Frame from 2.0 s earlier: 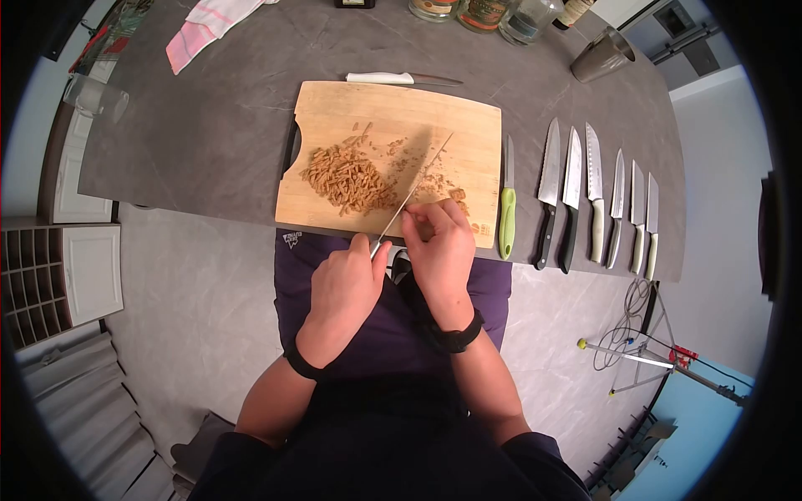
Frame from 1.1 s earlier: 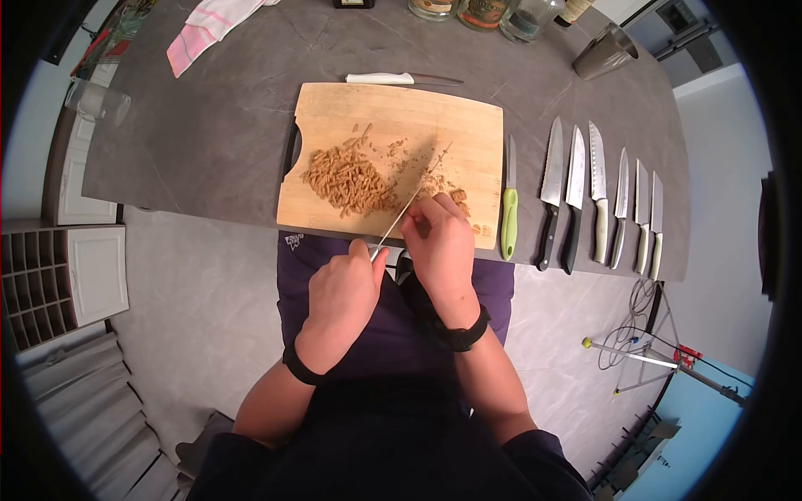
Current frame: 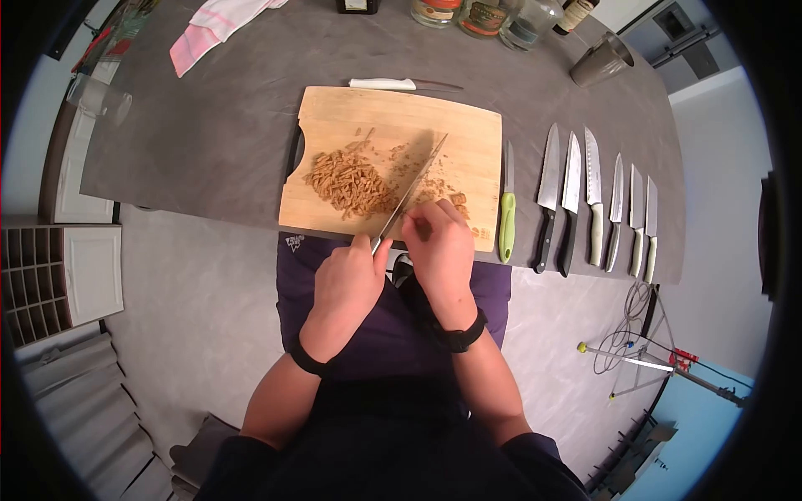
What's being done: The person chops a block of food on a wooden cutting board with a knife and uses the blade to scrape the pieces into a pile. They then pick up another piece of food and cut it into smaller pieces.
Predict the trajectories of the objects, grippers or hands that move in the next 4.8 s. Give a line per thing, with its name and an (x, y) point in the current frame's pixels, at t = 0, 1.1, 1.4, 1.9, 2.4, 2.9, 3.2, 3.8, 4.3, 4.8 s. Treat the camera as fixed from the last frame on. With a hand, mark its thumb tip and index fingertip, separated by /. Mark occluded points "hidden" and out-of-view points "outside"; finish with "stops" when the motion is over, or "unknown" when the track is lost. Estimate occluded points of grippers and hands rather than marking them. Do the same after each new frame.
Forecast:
large steel chef's knife: (406, 198) (388, 207) (388, 208) (400, 213) (402, 214) (403, 218) (404, 216) (277, 238) (409, 211) (412, 206)
brown food chunk: (457, 199) (457, 199) (459, 200) (416, 211) stops
left hand: (386, 244)/(363, 257) (366, 259)/(346, 272) (366, 261)/(345, 275) (375, 262)/(354, 277) (379, 264)/(358, 277) (380, 267)/(360, 280) (384, 264)/(362, 279) (384, 248)/(362, 259) (387, 261)/(365, 271) (389, 255)/(367, 269)
right hand: (410, 221)/(415, 222) (471, 205)/(472, 194) (459, 203)/(467, 198) (417, 220)/(425, 212) (417, 222)/(423, 214) stops

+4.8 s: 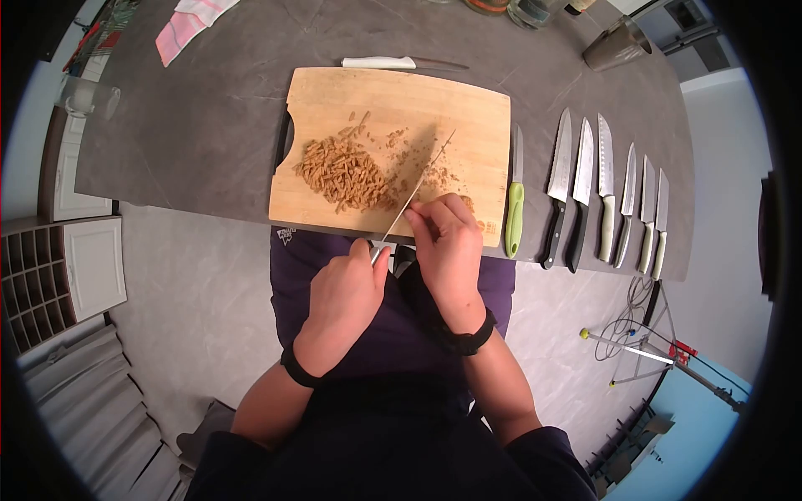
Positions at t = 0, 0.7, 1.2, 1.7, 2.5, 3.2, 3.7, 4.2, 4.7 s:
large steel chef's knife: (411, 198) (404, 192) (411, 202) (412, 197) (423, 183) (416, 195) (419, 194) (429, 181) (416, 195)
left hand: (387, 251)/(364, 266) (382, 246)/(358, 259) (386, 255)/(362, 268) (385, 250)/(362, 265) (398, 232)/(374, 245) (392, 245)/(366, 256) (392, 246)/(367, 256) (401, 231)/(376, 244) (392, 248)/(366, 258)

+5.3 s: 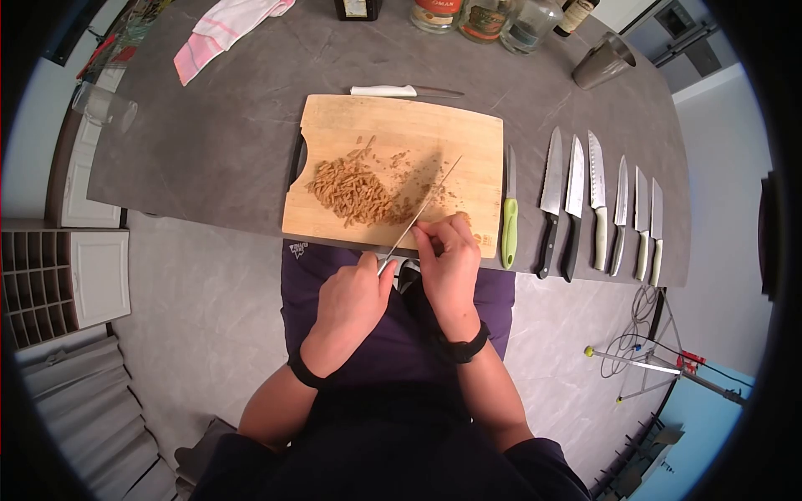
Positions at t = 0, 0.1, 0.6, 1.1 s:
large steel chef's knife: (417, 217) (418, 216) (426, 200) (416, 215)
left hand: (394, 264)/(371, 276) (394, 263)/(371, 276) (402, 245)/(379, 258) (393, 262)/(371, 272)

